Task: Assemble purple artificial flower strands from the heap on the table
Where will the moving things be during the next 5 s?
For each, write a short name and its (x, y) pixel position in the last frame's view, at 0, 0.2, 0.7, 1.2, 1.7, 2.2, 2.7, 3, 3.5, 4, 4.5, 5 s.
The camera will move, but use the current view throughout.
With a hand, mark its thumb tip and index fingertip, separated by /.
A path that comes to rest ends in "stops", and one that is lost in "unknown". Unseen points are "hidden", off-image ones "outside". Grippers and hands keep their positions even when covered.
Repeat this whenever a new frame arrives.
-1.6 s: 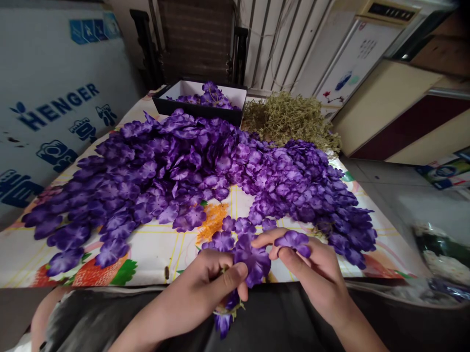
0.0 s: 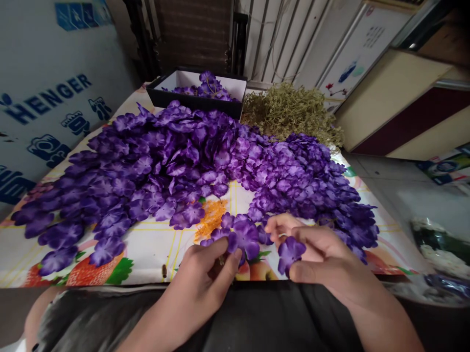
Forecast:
green stem sprig with purple flowers: (229, 285) (229, 282) (228, 276) (235, 288) (239, 290) (244, 293) (245, 292) (242, 303) (233, 316) (229, 307) (225, 298) (226, 306)
large purple fabric petal: (245, 238) (248, 246) (246, 257) (251, 262) (249, 259) (251, 261) (249, 258) (255, 265) (249, 275) (226, 244) (240, 251) (244, 261)
small purple fabric petal: (291, 253) (263, 253) (255, 255) (253, 255) (251, 251) (252, 252) (250, 249) (255, 261) (250, 269) (228, 238) (242, 247) (247, 256)
orange plastic flower center: hidden hidden hidden hidden hidden hidden hidden hidden hidden (252, 237) (243, 268) (248, 277)
left hand: (241, 252)/(225, 279) (247, 263)/(237, 288) (258, 275)/(241, 291) (251, 257)/(232, 285) (252, 258)/(244, 285) (255, 258)/(252, 283) (252, 258)/(247, 286) (252, 263)/(242, 290) (247, 269)/(238, 301) (226, 245)/(209, 276) (240, 263)/(227, 293) (240, 275)/(240, 296)
right hand: (283, 271)/(290, 267) (261, 271)/(275, 262) (250, 268)/(275, 262) (257, 250)/(260, 236) (263, 261)/(256, 243) (260, 253)/(257, 239) (261, 258)/(256, 240) (253, 212)/(247, 212) (233, 204)/(225, 206) (253, 237)/(253, 247) (248, 268)/(249, 284) (255, 283)/(263, 291)

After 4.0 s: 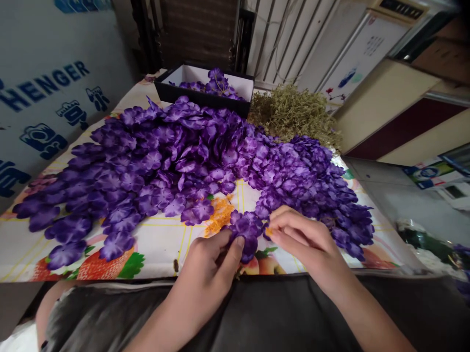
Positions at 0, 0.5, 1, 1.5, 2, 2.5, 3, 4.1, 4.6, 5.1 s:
green stem sprig with purple flowers: (250, 296) (247, 287) (248, 295) (248, 296) (251, 297) (248, 289) (263, 259) (273, 280) (268, 272) (256, 253)
large purple fabric petal: (245, 238) (257, 245) (262, 254) (263, 257) (261, 250) (262, 255) (285, 269) (288, 289) (282, 276) (283, 260)
small purple fabric petal: (246, 233) (259, 241) (265, 249) (266, 252) (263, 246) (264, 254) (287, 267) (291, 286) (285, 273) (285, 259)
orange plastic flower center: (269, 232) (262, 261) (268, 268) (270, 265) (269, 258) hidden hidden hidden hidden hidden
left hand: (244, 239)/(230, 268) (259, 255)/(247, 283) (260, 267)/(259, 287) (259, 265)/(253, 287) (263, 264)/(251, 286) (264, 264)/(259, 281) (261, 264)/(267, 259) (272, 286)/(277, 293) (270, 270)/(268, 286) (259, 264)/(270, 281)
right hand: (270, 232)/(270, 241) (266, 260)/(271, 274) (274, 274)/(284, 280) (271, 261)/(284, 266) (269, 259)/(280, 269) (262, 255)/(264, 258) (284, 251)/(285, 259) (282, 273)/(283, 292) (274, 270)/(277, 275) (281, 258)/(281, 262)

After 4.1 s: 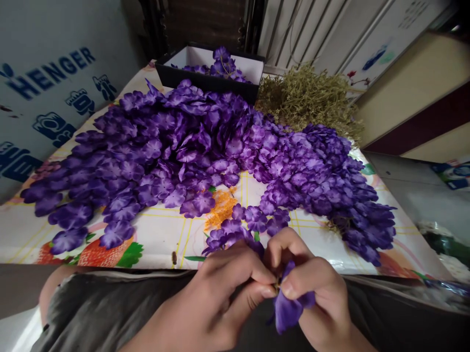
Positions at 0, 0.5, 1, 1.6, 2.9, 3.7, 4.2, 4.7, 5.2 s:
green stem sprig with purple flowers: (273, 286) (268, 277) (256, 254) (289, 267) (275, 282) (283, 264) (293, 278) (285, 271) (279, 302)
large purple fabric petal: (291, 301) (284, 284) (286, 264) hidden hidden hidden hidden hidden hidden
small purple fabric petal: (295, 298) (288, 281) (289, 264) hidden hidden hidden hidden hidden hidden
left hand: (272, 293)/(277, 303) (271, 274)/(268, 293) (259, 266)/(270, 287) (312, 211)/(288, 227) (251, 213)/(259, 221) (258, 215)/(255, 209) (281, 255)/(303, 250) (269, 244)/(297, 243) (276, 256)/(290, 272)
right hand: (284, 280)/(285, 305) (275, 276)/(278, 283) (285, 263)/(284, 267) (338, 236)/(321, 238) (292, 273)/(299, 261) (302, 256)/(298, 248) (299, 263)/(303, 259) (285, 246)/(282, 244) (276, 271)/(278, 264)

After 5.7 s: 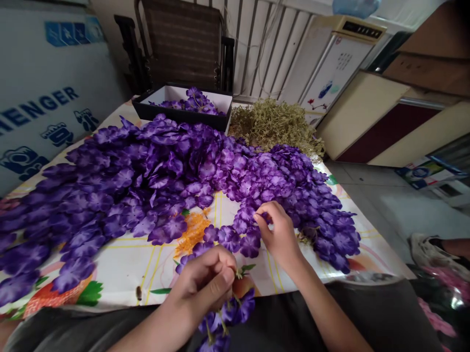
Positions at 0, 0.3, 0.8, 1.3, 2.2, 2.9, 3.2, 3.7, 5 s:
green stem sprig with purple flowers: (226, 315) (219, 322) hidden hidden (179, 327) (185, 329) (188, 325) (186, 331) (168, 292)
large purple fabric petal: (168, 229) (168, 229) (173, 229) (155, 254) (223, 257) (226, 264) (226, 264) (226, 268) (181, 221)
small purple fabric petal: (250, 245) (250, 245) (250, 245) (245, 251) (251, 248) (231, 257) (229, 258) (229, 260) (185, 218)
left hand: (234, 265)/(231, 282) (233, 262)/(238, 287) (168, 235)/(167, 223) (167, 219)/(159, 239) (218, 256)/(204, 287) (224, 267)/(223, 288) (225, 264)/(224, 288) (223, 262)/(214, 293) (184, 223)/(165, 253)
right hand: (256, 215)/(257, 219) (257, 220)/(258, 205) (248, 227)/(253, 224) (240, 248)/(242, 246) (245, 255)/(250, 251) (238, 262)/(225, 265) (233, 262)/(230, 265) (234, 262)/(235, 252) (212, 224)/(210, 231)

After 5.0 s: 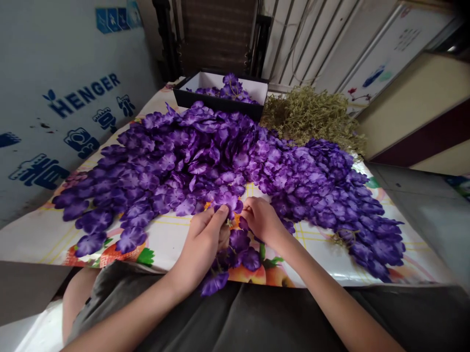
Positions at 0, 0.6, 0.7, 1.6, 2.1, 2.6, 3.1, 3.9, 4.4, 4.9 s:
green stem sprig with purple flowers: (222, 264) (220, 269) (220, 270) (241, 270) hidden hidden hidden hidden hidden hidden
large purple fabric petal: (226, 203) (228, 206) (229, 208) (239, 232) hidden hidden hidden hidden hidden hidden
small purple fabric petal: (228, 201) (230, 204) (231, 206) (242, 229) hidden hidden hidden hidden hidden hidden
left hand: (233, 206)/(217, 230) (234, 207)/(216, 228) (236, 209)/(217, 230) (242, 239)/(231, 264) unknown
right hand: (245, 210)/(243, 216) (257, 214)/(254, 216) (254, 214)/(254, 216) (288, 242)/(280, 237) unknown

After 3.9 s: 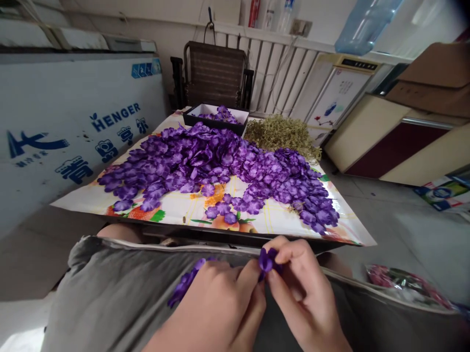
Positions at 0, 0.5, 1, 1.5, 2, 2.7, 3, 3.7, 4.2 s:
green stem sprig with purple flowers: (187, 284) (244, 291) (261, 307) (260, 307) (263, 309) (243, 271) (251, 275) (255, 260) (252, 255)
large purple fabric petal: (267, 263) (282, 286) (293, 306) (288, 305) (290, 309) (271, 250) (271, 239) (267, 233) (264, 230)
small purple fabric petal: (269, 261) (286, 284) (297, 305) (293, 305) (295, 309) (273, 247) (273, 237) (269, 232) (265, 230)
left hand: (257, 282)/(259, 298) (255, 266)/(256, 282) (269, 286)/(270, 305) (273, 291)/(275, 306) (269, 295)/(273, 317) (241, 243)/(255, 239) (243, 259)/(253, 255) (243, 257)/(245, 260) (245, 259)/(245, 268)
right hand: (273, 267)/(273, 262) (285, 274)/(282, 279) (286, 294)/(288, 314) (283, 287)/(288, 311) (283, 290)/(290, 314) (269, 244)/(271, 248) (269, 236)/(273, 239) (284, 233)/(281, 221) (261, 255)/(259, 238)

